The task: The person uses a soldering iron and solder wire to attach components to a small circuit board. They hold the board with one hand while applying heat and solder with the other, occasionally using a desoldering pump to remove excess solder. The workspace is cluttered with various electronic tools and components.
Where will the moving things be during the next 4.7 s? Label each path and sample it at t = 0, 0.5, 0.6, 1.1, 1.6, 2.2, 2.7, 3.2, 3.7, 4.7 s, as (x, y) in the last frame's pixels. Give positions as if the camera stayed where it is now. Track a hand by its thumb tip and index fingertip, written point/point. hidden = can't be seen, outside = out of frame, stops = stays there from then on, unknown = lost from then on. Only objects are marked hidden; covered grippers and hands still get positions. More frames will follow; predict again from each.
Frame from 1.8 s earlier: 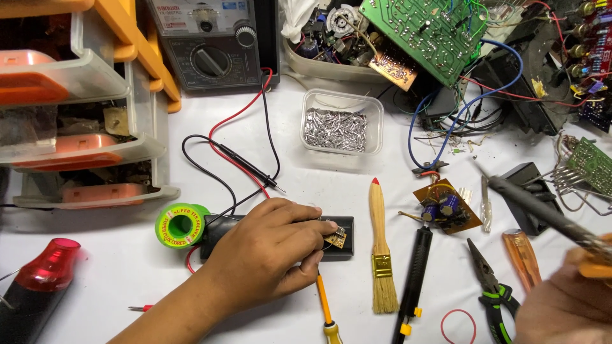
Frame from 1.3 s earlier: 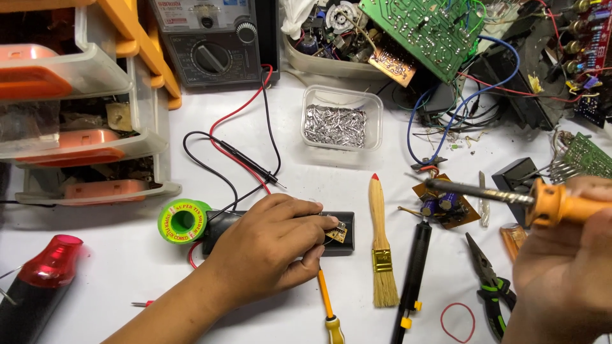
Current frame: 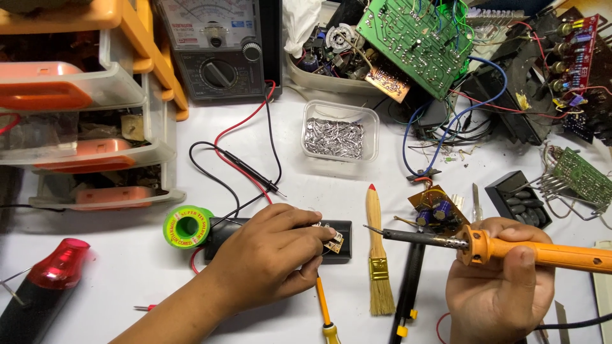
orange soldering iron: (478, 247) (528, 256) (535, 257) (556, 256) outside outside outside (567, 188) (501, 205) (502, 210)
black and yellow desoldering pump: (409, 287) (409, 287) (409, 287) (409, 287) (409, 287) (403, 296) outside (192, 38) (234, 63) (247, 70)
left hand: (318, 253)/(312, 252) (266, 259)/(263, 238) (168, 257)/(157, 226) outside outside (405, 308)/(401, 318) outside outside (153, 25)/(193, 13) (175, 31)/(216, 31)
right hand: (524, 251)/(507, 240) (579, 272)/(553, 252) (584, 273)/(558, 253) outside/(582, 257) outside outside outside outside/(602, 192) (548, 223)/(531, 202) (554, 227)/(534, 206)

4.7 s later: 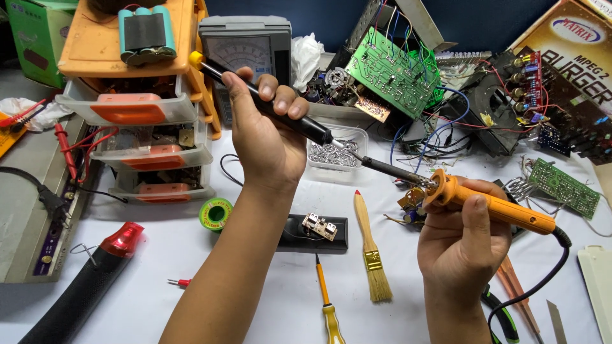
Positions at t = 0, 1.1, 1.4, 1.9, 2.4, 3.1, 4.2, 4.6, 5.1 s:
orange soldering iron: (446, 190) outside (599, 223) (501, 250) (458, 256) (441, 282) (439, 291) (442, 292) (437, 291)
black and yellow desoldering pump: (265, 101) (416, 298) (412, 299) (407, 289) stops
small circuit board with USB ports: (319, 226) (319, 226) (319, 226) (323, 231) (322, 229) (331, 234) (331, 234) (333, 232) (334, 237)
left hand: (224, 77)/(247, 76) (425, 312)/(424, 328) (414, 320)/(426, 328) (308, 234)/(316, 234) (312, 237)/(318, 233) (320, 233)/(316, 237) (320, 228)/(316, 227) (324, 228)/(315, 227) (323, 228)/(323, 227)
right hand: (478, 197)/(468, 186) outside outside/(610, 232) (534, 266)/(538, 253) (486, 266)/(488, 255) (467, 291)/(472, 276) (462, 307)/(466, 284) (468, 308)/(468, 284) (462, 304)/(464, 284)

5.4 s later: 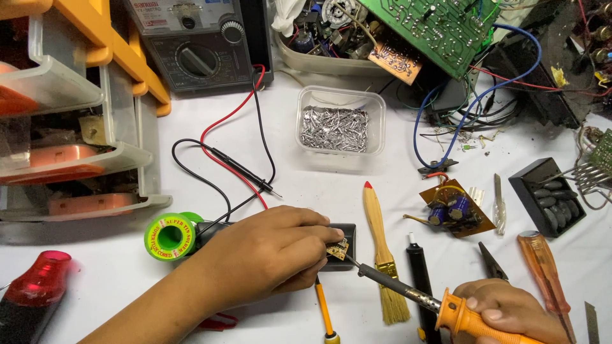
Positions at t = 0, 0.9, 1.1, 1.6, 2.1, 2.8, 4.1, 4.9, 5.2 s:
orange soldering iron: (455, 313) (445, 302) (445, 302) (444, 301) (445, 302) (445, 303) (445, 302) (453, 306) (448, 304)
right hand: (490, 337)/(483, 309) (477, 315)/(477, 297) (476, 317)/(478, 297) (475, 315)/(475, 295) (476, 313)/(475, 298) (477, 316)/(478, 297) (476, 319)/(478, 300) (485, 321)/(478, 299) (479, 316)/(482, 301)

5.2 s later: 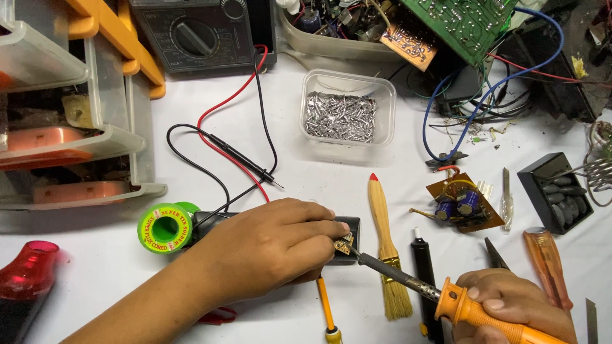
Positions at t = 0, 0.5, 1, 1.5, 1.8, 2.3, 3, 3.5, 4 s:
right hand: (486, 315)/(489, 300) (484, 316)/(489, 299) (486, 316)/(488, 301) (486, 316)/(487, 298) (492, 322)/(493, 301) (481, 314)/(485, 298) (481, 312)/(483, 297) (493, 327)/(494, 301) (486, 318)/(480, 297)

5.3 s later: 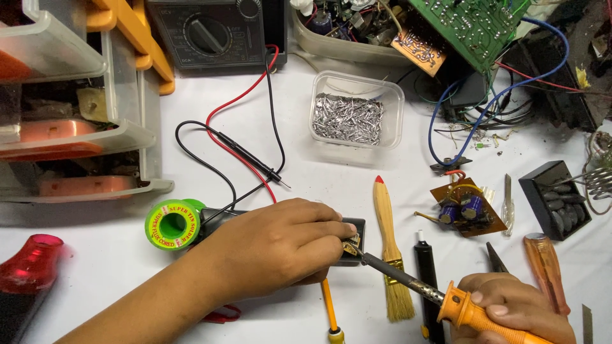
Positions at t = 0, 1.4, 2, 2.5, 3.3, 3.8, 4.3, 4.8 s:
right hand: (487, 324)/(496, 306) (472, 325)/(480, 303) (471, 325)/(481, 303) (471, 324)/(482, 303) outside/(490, 307) (481, 337)/(490, 305) (474, 338)/(485, 304) (476, 339)/(484, 304)

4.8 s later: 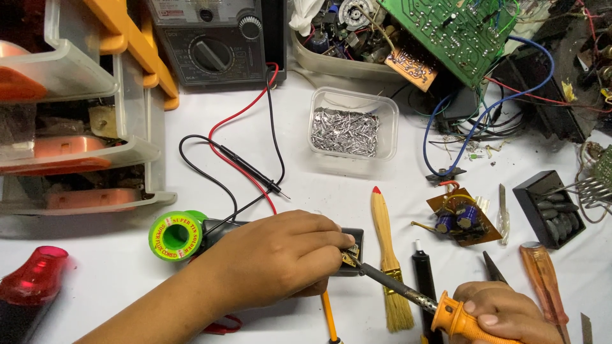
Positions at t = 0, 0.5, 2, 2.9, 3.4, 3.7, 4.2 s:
left hand: (334, 263)/(321, 264) (335, 264)/(321, 264) (337, 260)/(325, 261) (338, 260)/(328, 262) (341, 254)/(331, 261) stops
right hand: outside/(482, 313) outside/(490, 319) outside/(482, 317) outside/(498, 323) outside/(488, 318) outside/(484, 317) (467, 343)/(485, 318)

